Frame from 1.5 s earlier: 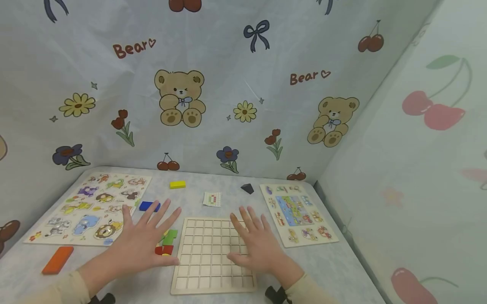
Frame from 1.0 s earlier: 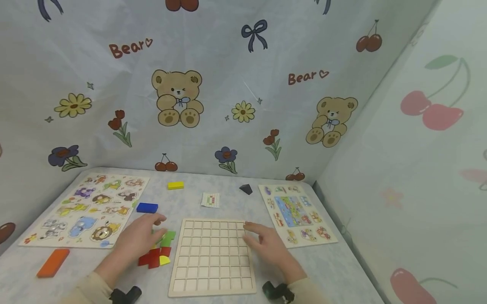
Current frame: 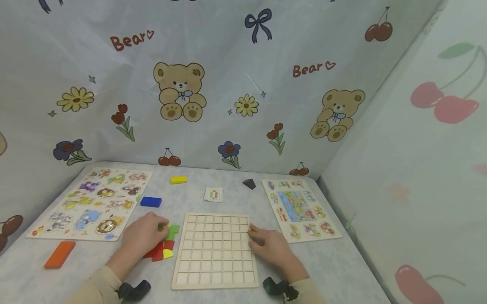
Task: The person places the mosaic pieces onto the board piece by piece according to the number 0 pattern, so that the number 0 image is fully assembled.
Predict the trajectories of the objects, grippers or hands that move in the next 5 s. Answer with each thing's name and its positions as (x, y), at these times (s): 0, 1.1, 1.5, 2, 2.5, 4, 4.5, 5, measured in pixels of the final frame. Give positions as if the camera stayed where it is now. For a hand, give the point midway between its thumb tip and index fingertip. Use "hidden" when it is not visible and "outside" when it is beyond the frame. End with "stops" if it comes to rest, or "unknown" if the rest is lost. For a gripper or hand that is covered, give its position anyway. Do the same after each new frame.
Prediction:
yellow quarter-circle mosaic piece: hidden (165, 226) (175, 226) (187, 225) (202, 224) (209, 227) stops
left hand: (168, 230) (167, 230) (168, 225) (190, 223) (205, 222) (171, 220) (172, 244) (172, 246)

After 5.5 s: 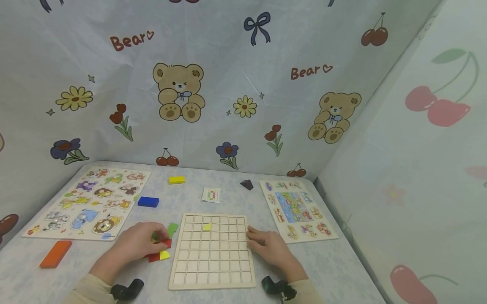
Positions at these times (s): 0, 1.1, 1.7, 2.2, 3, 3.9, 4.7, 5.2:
red square mosaic piece: (167, 243) (196, 229) (214, 227) stops
yellow quarter-circle mosaic piece: (164, 255) (164, 255) (164, 255) (164, 255) (164, 255) (164, 254) (170, 248) (185, 239)
left hand: (170, 246) (199, 232) (217, 231) (219, 230) (199, 212) (169, 256) (173, 249) (188, 241)

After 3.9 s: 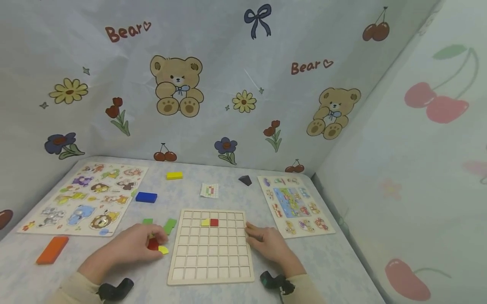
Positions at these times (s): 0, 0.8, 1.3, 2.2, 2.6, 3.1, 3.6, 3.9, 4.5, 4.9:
yellow quarter-circle mosaic piece: (163, 250) (169, 244) (184, 235) (222, 223) stops
left hand: (168, 252) (172, 246) (187, 237) (224, 226) (227, 226) (227, 227) (223, 216) (185, 208) (172, 227) (173, 227)

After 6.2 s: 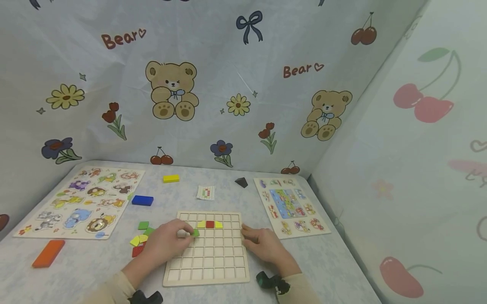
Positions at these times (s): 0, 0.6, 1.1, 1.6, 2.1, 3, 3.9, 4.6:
green square mosaic piece: (162, 231) (162, 231) (162, 231) (162, 231) (162, 231) (200, 243) stops
left hand: (195, 238) (202, 240) (201, 241) (167, 222) (164, 233) (201, 248) (183, 229) (145, 228)

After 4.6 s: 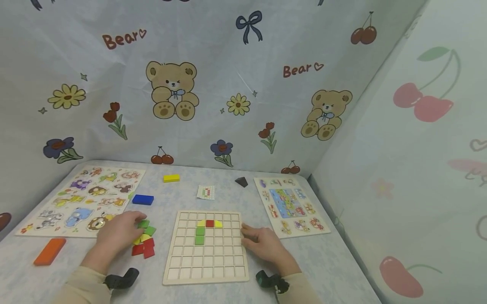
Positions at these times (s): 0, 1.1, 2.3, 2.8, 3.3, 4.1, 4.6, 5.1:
green square mosaic piece: (143, 224) (195, 245) (199, 250) stops
yellow quarter-circle mosaic piece: (136, 240) (136, 240) (136, 240) (136, 240) (137, 239) (179, 251) (196, 263) (198, 261)
left hand: (145, 226) (200, 249) (181, 231) (139, 239) (141, 241) (179, 252) (197, 267) (200, 265)

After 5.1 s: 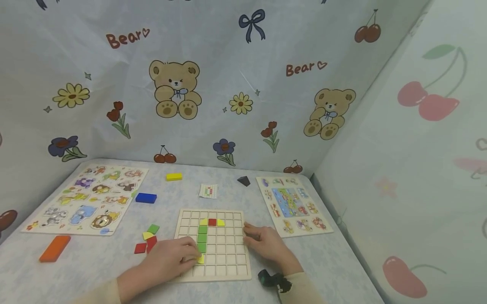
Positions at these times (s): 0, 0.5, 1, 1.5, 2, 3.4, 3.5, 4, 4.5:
green square mosaic piece: (153, 229) (153, 229) (153, 229) (153, 229) (153, 227) (211, 261) stops
left hand: (202, 264) (204, 264) (204, 264) (159, 228) (155, 231) (212, 267) (213, 266) (207, 254) (156, 230)

